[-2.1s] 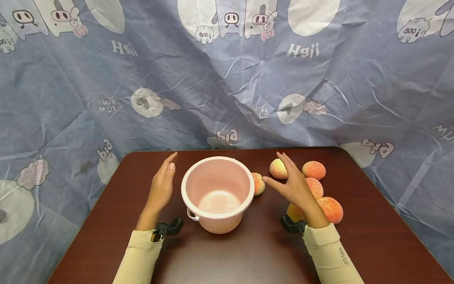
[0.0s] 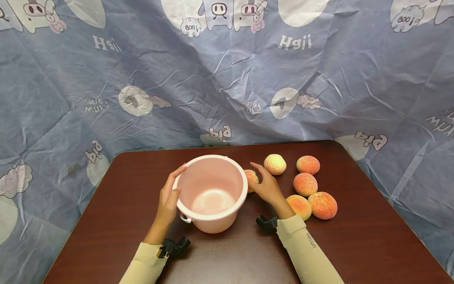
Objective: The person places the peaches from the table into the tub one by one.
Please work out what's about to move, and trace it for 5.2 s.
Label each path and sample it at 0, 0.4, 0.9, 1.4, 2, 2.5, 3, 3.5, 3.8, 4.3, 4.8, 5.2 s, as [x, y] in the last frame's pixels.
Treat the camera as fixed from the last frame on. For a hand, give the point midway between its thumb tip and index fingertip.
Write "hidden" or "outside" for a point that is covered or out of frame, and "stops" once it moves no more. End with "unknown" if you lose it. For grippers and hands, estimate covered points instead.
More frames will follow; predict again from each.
speckled orange-yellow peach: [250, 180] [250, 180] [250, 179] [250, 179] [250, 180] [250, 179] [250, 178] [250, 175] [251, 173] [253, 169] [256, 166] [258, 163]
right hand: [253, 171] [252, 173] [250, 175] [250, 176] [249, 177] [249, 177] [250, 175] [251, 171] [252, 169] [255, 165] [258, 161] [260, 159]

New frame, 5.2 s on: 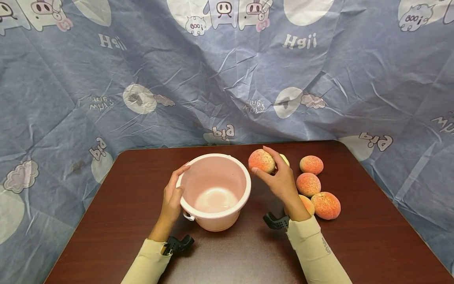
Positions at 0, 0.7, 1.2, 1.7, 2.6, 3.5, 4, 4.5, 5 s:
speckled orange-yellow peach: [262, 163] [263, 160] [261, 160] [259, 160] [250, 163] [242, 167] [235, 170] [230, 170] [225, 169]
right hand: [263, 158] [266, 156] [264, 155] [262, 156] [252, 161] [244, 166] [236, 169] [230, 169] [225, 167]

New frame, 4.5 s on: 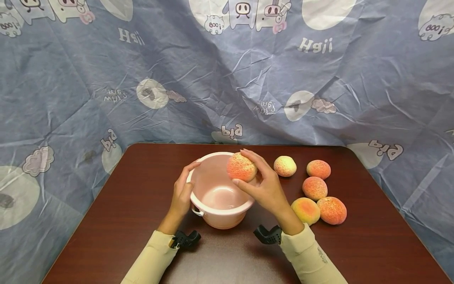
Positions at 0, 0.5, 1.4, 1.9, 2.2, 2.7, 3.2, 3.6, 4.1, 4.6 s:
speckled orange-yellow peach: [242, 168] [237, 167] [226, 163] [221, 167] [220, 170] [220, 173] [219, 176] [219, 178] [220, 182] [220, 183]
right hand: [243, 167] [237, 165] [226, 162] [219, 165] [219, 168] [218, 172] [217, 175] [217, 178] [218, 181] [218, 183]

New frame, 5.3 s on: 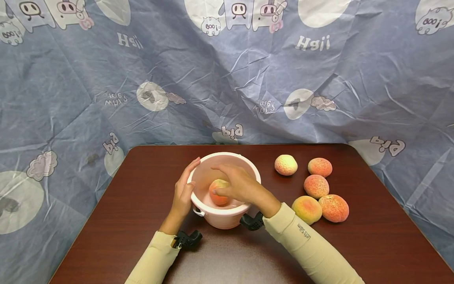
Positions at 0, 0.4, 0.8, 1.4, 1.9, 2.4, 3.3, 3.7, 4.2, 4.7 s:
right hand: [217, 180] [218, 180] [218, 180] [218, 179] [217, 178] [217, 174] [227, 168] [234, 167] [245, 167] [256, 170]

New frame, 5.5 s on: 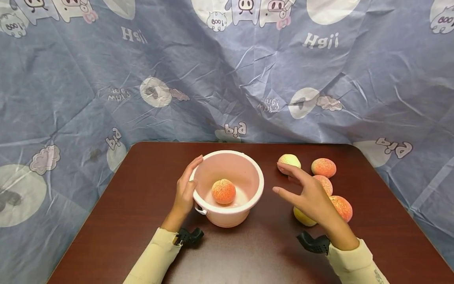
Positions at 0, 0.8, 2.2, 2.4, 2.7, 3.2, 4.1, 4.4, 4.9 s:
right hand: [281, 177] [295, 186] [327, 188] [332, 188] [337, 190] [343, 192] [343, 201] stops

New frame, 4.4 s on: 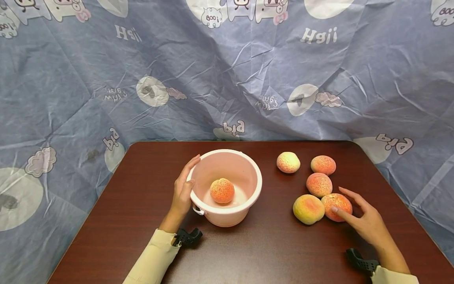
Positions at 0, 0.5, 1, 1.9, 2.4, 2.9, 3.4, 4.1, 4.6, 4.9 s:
large red-orange peach: [336, 207] [336, 207] [337, 207] [337, 207] [338, 207] [339, 207] [339, 207] [341, 204] [343, 201] [343, 199]

